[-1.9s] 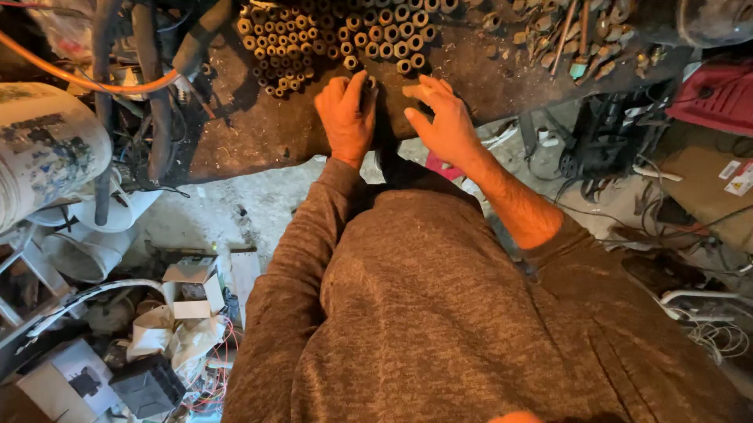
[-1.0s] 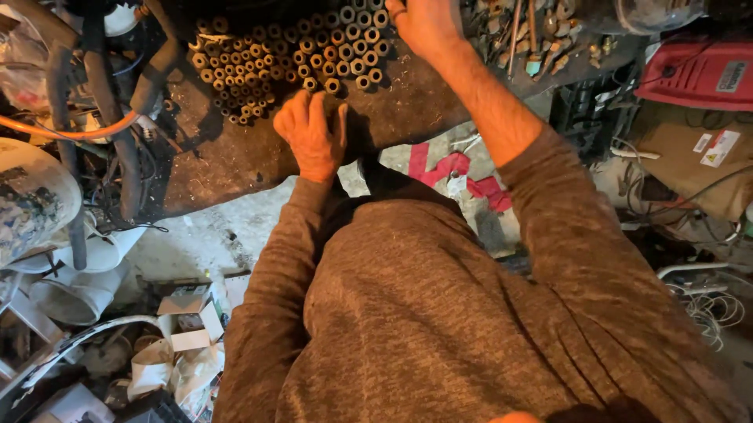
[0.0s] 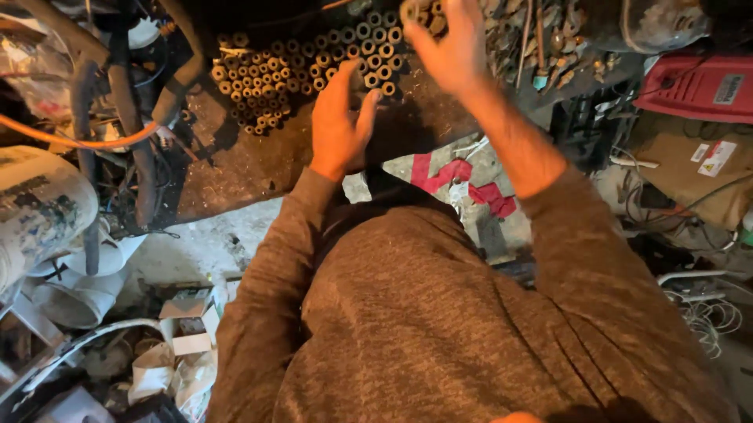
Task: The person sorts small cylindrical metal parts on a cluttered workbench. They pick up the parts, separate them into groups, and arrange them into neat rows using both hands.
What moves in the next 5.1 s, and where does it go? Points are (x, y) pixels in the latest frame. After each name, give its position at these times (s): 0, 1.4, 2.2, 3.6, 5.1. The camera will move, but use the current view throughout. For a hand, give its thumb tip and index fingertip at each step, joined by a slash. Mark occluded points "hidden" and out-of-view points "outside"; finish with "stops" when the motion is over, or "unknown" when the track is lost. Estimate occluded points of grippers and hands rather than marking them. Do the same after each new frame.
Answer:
brass flare nut: hidden (445, 47) (385, 122) (368, 106) (368, 106)
left hand: (376, 95)/(356, 63) (374, 164)/(368, 157) (382, 140)/(375, 123) (384, 151)/(376, 144) (230, 108)/(210, 95)

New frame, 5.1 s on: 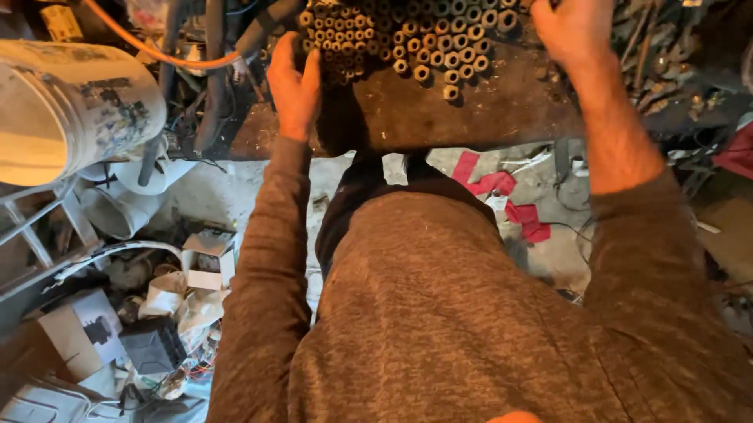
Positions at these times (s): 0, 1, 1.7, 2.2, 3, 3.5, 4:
black foam-insulated copper pipe: (268, 24) (268, 24) (268, 24) (268, 24) (268, 24) outside (189, 43)
brass flare nut: hidden (383, 77) (382, 66) (360, 10) hidden hidden hidden
left hand: (318, 51)/(304, 32) (343, 93)/(330, 74) outside outside outside outside (68, 12)/(100, 12)
right hand: (546, 3)/(558, 5) (384, 86)/(412, 81) (384, 69)/(389, 52) (362, 14)/outside outside unknown

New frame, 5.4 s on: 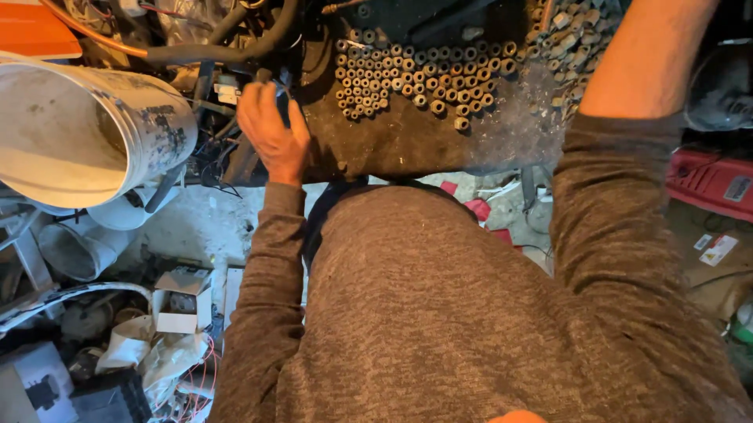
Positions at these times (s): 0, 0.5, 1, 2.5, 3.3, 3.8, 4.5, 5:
brass flare nut: hidden hidden hidden (458, 132) (473, 83) stops
left hand: (294, 104)/(268, 86) (354, 157)/(344, 140) (384, 148)/(378, 136) (445, 122)/(457, 138) (444, 150)/(443, 155) (447, 138)/(445, 143) (458, 121)/(451, 114) (455, 131)/(449, 126)

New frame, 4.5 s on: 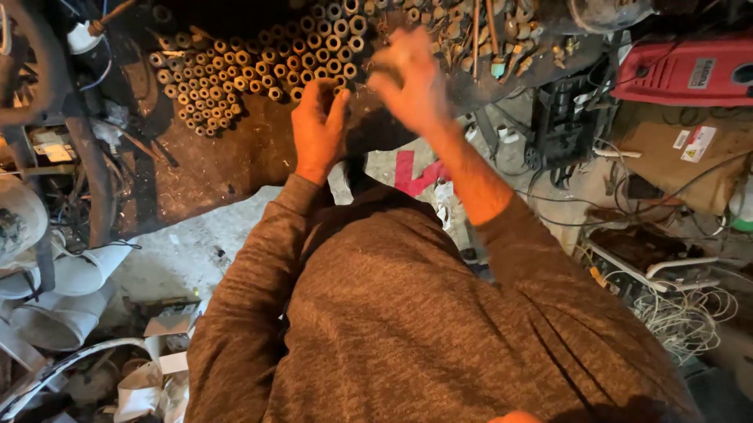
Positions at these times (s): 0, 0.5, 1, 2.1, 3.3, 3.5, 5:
brass flare nut: hidden (341, 104) (334, 113) (267, 99) (269, 107) stops
brass flare nut: hidden hidden hidden (277, 116) (276, 118) (318, 115) hidden
left hand: (348, 94)/(339, 87) (349, 105)/(342, 101) (332, 119)/(322, 110) (255, 108)/(242, 105) (270, 132)/(248, 130) (271, 123)/(252, 122) (302, 168)/(285, 151)
right hand: (379, 76)/(384, 54) (404, 17)/outside unknown

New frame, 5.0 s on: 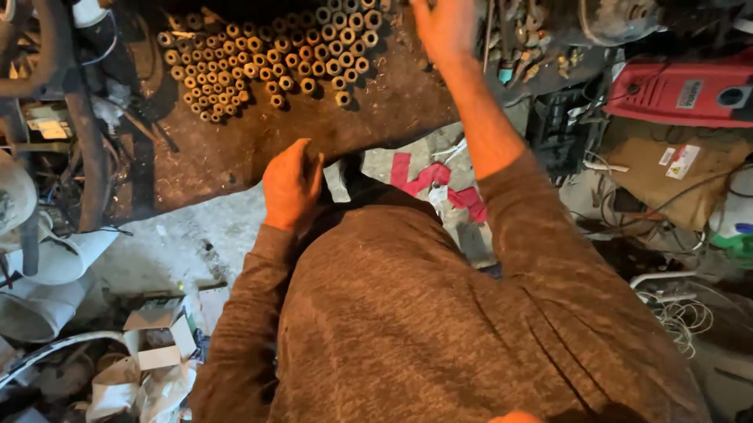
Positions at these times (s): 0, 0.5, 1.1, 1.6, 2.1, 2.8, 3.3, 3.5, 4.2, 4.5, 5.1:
small brass flare nut: hidden hidden hidden (386, 41) (339, 70) (237, 136) (243, 134) (248, 130) hidden hidden hidden
small brass flare nut: hidden hidden hidden hidden hidden (296, 91) (261, 132) (263, 127) hidden hidden hidden
left hand: (321, 157)/(306, 138) (345, 113)/(338, 94) (389, 77)/(381, 63) (382, 42)/(391, 46) (340, 80)/(347, 73) (249, 137)/(238, 133) (253, 138)/(237, 130) (255, 137)/(243, 138) (297, 113)/(289, 116) (344, 84)/(334, 81) (393, 55)/(386, 52)

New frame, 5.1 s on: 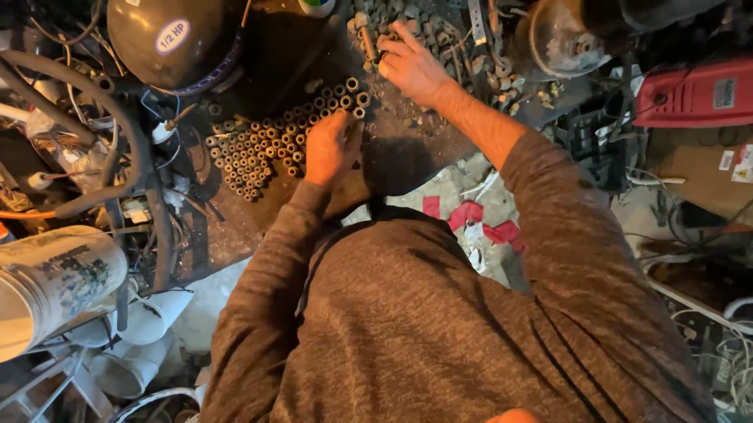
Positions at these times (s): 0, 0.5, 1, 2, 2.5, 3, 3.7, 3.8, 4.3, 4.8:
brass fitting with copper stub: (367, 41) (367, 41) (367, 41) (367, 41) (367, 41) (367, 41) (367, 41) (382, 40) (372, 68) (360, 99)
left hand: (361, 126)/(356, 124) (381, 67)/(381, 58) (320, 171)/(308, 166) (293, 195)/(286, 203) (303, 190)/(291, 201) (355, 153)/(345, 154) (377, 106)/(372, 100) (372, 115)/(366, 103) (352, 133)/(341, 123) (337, 149)/(327, 128)
right hand: (391, 73)/(390, 67) (407, 56)/(403, 36) (398, 68)/(404, 55) (295, 193)/(295, 187) (307, 179)/(311, 170) (420, 79)/(423, 68) (385, 52)/(405, 23) (381, 58)/(393, 33) (401, 28)/(406, 25) (369, 93)/(380, 101)

